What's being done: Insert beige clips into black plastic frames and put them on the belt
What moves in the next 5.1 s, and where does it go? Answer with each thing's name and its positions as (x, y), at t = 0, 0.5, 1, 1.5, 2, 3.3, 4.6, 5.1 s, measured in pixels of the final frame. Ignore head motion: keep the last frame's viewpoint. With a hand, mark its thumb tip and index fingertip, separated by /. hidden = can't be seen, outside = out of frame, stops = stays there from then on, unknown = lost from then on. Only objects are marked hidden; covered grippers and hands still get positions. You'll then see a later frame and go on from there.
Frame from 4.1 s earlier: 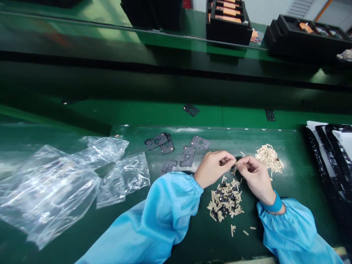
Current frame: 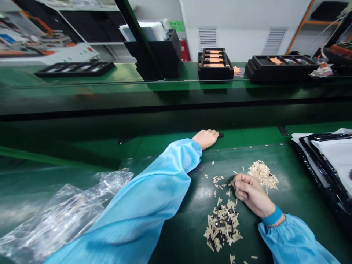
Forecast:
black plastic frame: (219, 135) (217, 170) (214, 187) (210, 192) (208, 191) (205, 191) (208, 192) (210, 186)
small black clip with beige tabs: (233, 183) (236, 177) (227, 189) (225, 191) (224, 190) (225, 188) (224, 189) (228, 184)
left hand: (214, 136)/(217, 137) (216, 173)/(215, 168) (219, 175)/(216, 178) (221, 178)/(216, 183) (219, 179)/(215, 183) (219, 178)/(215, 184) (220, 180)/(216, 184) (217, 175)/(215, 180)
right hand: (235, 183)/(237, 187) (236, 178)/(239, 183) (227, 190)/(230, 191) (224, 197)/(229, 199) (224, 198)/(228, 199) (223, 196)/(227, 199) (220, 199)/(227, 199) (231, 180)/(232, 187)

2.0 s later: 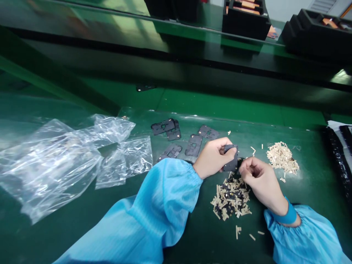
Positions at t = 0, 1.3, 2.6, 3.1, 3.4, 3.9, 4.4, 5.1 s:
black plastic frame: (230, 158) (228, 158) (231, 159) (235, 152) (239, 154) (245, 159) (240, 153) (240, 154)
small black clip with beige tabs: (240, 164) (241, 161) (240, 162) (247, 157) (246, 160) (249, 159) stops
left hand: (236, 151)/(231, 154) (237, 150)/(231, 155) (238, 151)/(231, 155) (237, 145)/(231, 150) (240, 147)/(233, 152) (246, 154)/(240, 156) (239, 150)/(236, 140) (239, 150)/(236, 141)
right hand: (239, 171)/(242, 174) (239, 169)/(241, 173) (235, 171)/(241, 173) (253, 154)/(251, 162) (250, 158)/(251, 165) (248, 157)/(249, 167) (255, 157)/(255, 156) (255, 158)/(253, 163)

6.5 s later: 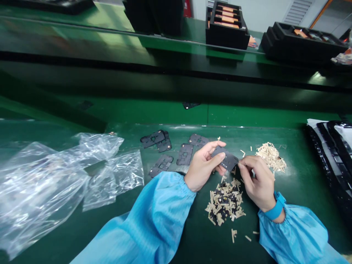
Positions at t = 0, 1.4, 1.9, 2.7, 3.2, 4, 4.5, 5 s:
black plastic frame: (225, 158) (227, 157) (227, 159) (227, 163) (230, 167) (232, 167) (228, 162) (226, 164)
left hand: (228, 154)/(224, 145) (232, 156)/(224, 152) (231, 158)/(225, 152) (230, 165)/(229, 156) (230, 168)/(233, 166) (229, 166)/(233, 165) (230, 162)/(227, 157) (230, 162)/(229, 159)
right hand: (242, 166)/(238, 168) (238, 168)/(239, 158) (235, 168)/(238, 157) (241, 168)/(242, 165) (242, 167)/(239, 166) (242, 169)/(238, 167) (241, 166)/(242, 163) (239, 165)/(237, 164)

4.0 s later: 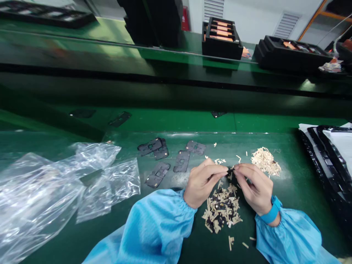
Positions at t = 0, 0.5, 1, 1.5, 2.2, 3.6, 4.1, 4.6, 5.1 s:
black plastic frame: (227, 172) (224, 168) (222, 170) (241, 152) hidden hidden hidden hidden hidden
left hand: (225, 172)/(228, 171) (226, 168)/(223, 163) (225, 168)/(225, 165) (219, 157)/(224, 150) (217, 154)/(223, 154) (227, 170)/(227, 173) (228, 172)/(227, 175) (227, 170)/(231, 173) (227, 172)/(231, 175)
right hand: (237, 174)/(233, 172) (237, 172)/(237, 168) (235, 171)/(233, 170) (244, 158)/(245, 165) (235, 174)/(234, 179) (230, 170)/(232, 174) (230, 175)/(232, 177) (230, 172)/(233, 176) (231, 172)/(232, 177)

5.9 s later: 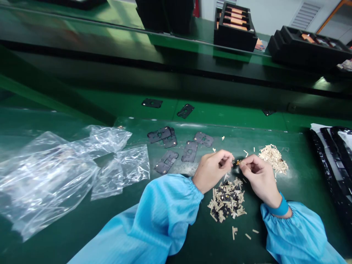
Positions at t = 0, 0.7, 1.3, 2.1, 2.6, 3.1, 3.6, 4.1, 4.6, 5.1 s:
black plastic frame: (185, 111) (185, 111) (185, 111) (185, 111) (185, 111) (216, 111) (227, 114) (238, 148) (234, 152) (232, 155)
small black clip with beige tabs: (237, 162) (239, 162) (237, 164) (236, 171) (238, 169) (239, 164) stops
left hand: (229, 161)/(233, 162) (234, 163)/(236, 166) (233, 163)/(233, 167) (237, 183)/(233, 169) (232, 160)/(228, 156) (211, 118)/(211, 119) (221, 118)/(218, 122) (237, 150)/(228, 152) (236, 154)/(227, 156) (236, 156)/(224, 159)
right hand: (239, 166)/(241, 169) (239, 166)/(241, 171) (240, 167)/(236, 168) (237, 177)/(239, 183) (242, 176)/(243, 181) (241, 166)/(243, 171) (240, 164)/(242, 167) (239, 165)/(241, 167) (240, 165)/(242, 169) (239, 168)/(241, 171)

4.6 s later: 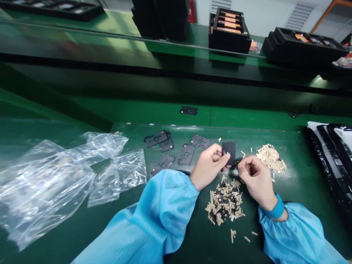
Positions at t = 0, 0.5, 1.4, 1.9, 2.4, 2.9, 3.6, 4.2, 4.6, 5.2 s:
right hand: (237, 167)/(240, 171) (237, 169)/(238, 173) (235, 169)/(237, 172) (237, 168)/(239, 170) (236, 166)/(239, 171) (235, 166)/(238, 171) (239, 161)/(241, 168) (240, 164)/(243, 170) (247, 155)/(244, 161) (243, 160)/(241, 159)

